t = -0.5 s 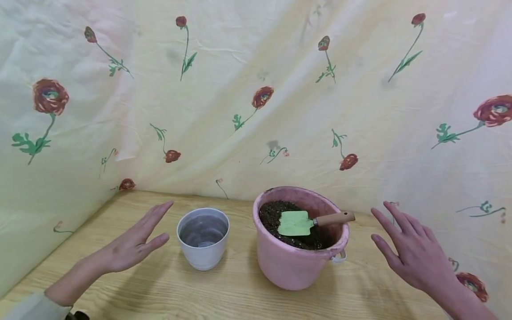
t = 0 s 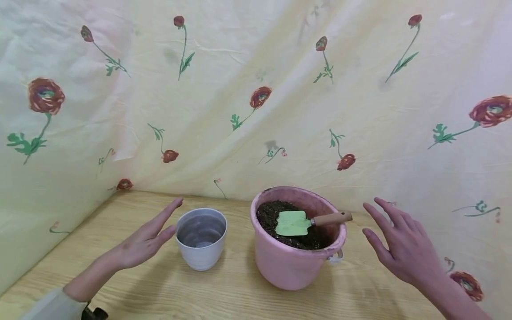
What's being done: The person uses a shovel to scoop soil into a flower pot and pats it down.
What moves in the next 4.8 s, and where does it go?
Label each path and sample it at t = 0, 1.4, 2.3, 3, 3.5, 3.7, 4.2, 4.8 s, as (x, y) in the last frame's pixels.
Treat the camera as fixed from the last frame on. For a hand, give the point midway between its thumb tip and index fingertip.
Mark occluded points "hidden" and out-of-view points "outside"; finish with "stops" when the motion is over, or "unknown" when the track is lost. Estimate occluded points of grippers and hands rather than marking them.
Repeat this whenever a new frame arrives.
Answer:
green trowel with wooden handle: (307, 222) (307, 222) (307, 222) (307, 223) (308, 220) (312, 217) (322, 217) (327, 222)
left hand: (186, 212) (241, 217) (268, 212) (282, 209) stops
right hand: (372, 219) (328, 209) (314, 219) (324, 228) (322, 223) (324, 222) (340, 222) (343, 225)

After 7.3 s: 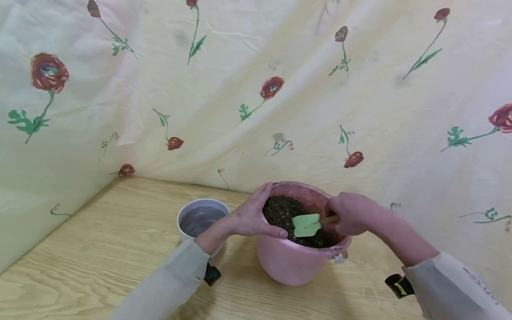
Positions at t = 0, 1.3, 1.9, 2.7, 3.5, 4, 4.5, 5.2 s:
green trowel with wooden handle: (318, 222) (305, 223) (302, 225) (305, 220) (305, 215) (315, 210) (315, 207) (310, 201)
right hand: (338, 227) (324, 229) (317, 233) (319, 227) (316, 221) (329, 220) (328, 213) (323, 206)

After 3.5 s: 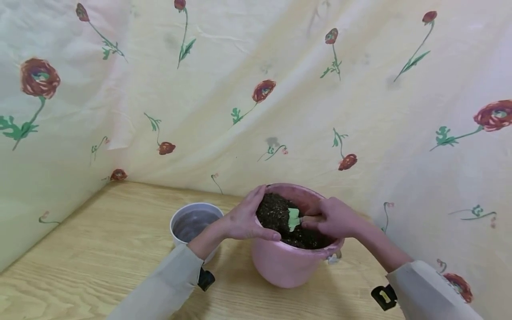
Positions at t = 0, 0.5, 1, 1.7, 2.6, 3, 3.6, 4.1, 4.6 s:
green trowel with wooden handle: (298, 220) (308, 214) (308, 211) (303, 205) (273, 196) (259, 193) (241, 196) (228, 199) (222, 203)
right hand: (310, 225) (323, 224) (322, 217) (316, 209) (286, 201) (271, 198) (259, 207) (251, 208) (246, 210)

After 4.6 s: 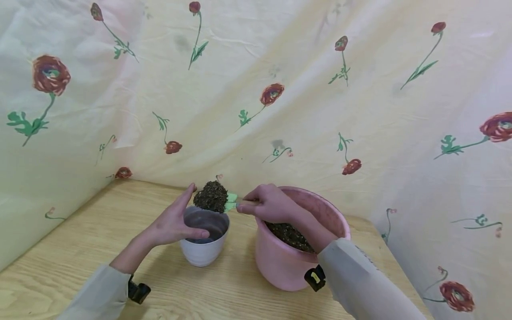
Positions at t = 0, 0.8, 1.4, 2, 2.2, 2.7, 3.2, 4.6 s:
green trowel with wooden handle: (233, 203) (227, 211) (227, 213) (227, 215) (227, 215) (230, 212) (238, 206) (298, 194)
right hand: (256, 210) (249, 215) (247, 219) (242, 220) (242, 220) (248, 217) (257, 213) (311, 199)

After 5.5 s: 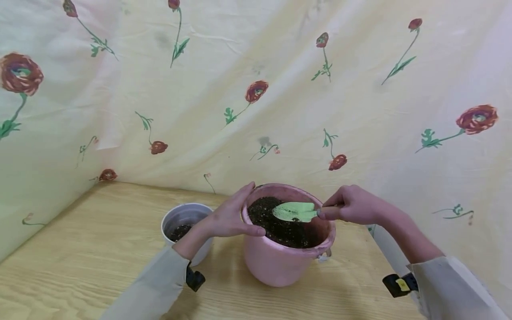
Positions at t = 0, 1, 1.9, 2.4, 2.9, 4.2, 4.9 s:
green trowel with wooden handle: (312, 212) (322, 224) (309, 232) (293, 234) (286, 234) (282, 224) (287, 221)
right hand: (328, 217) (342, 230) (327, 236) (306, 235) (300, 239) (297, 229) (301, 226)

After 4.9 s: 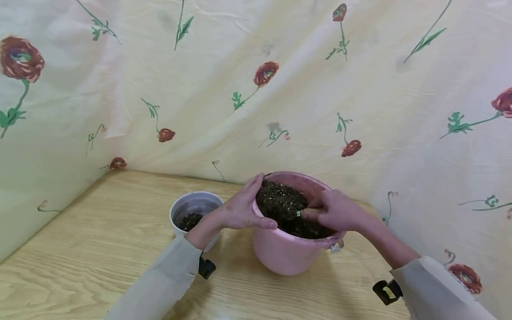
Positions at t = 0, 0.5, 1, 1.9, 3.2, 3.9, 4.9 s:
green trowel with wooden handle: (298, 212) (304, 209) (307, 205) (306, 201) (284, 199) (261, 194) (232, 192)
right hand: (312, 218) (320, 217) (320, 211) (318, 206) (300, 207) (271, 195) (253, 200)

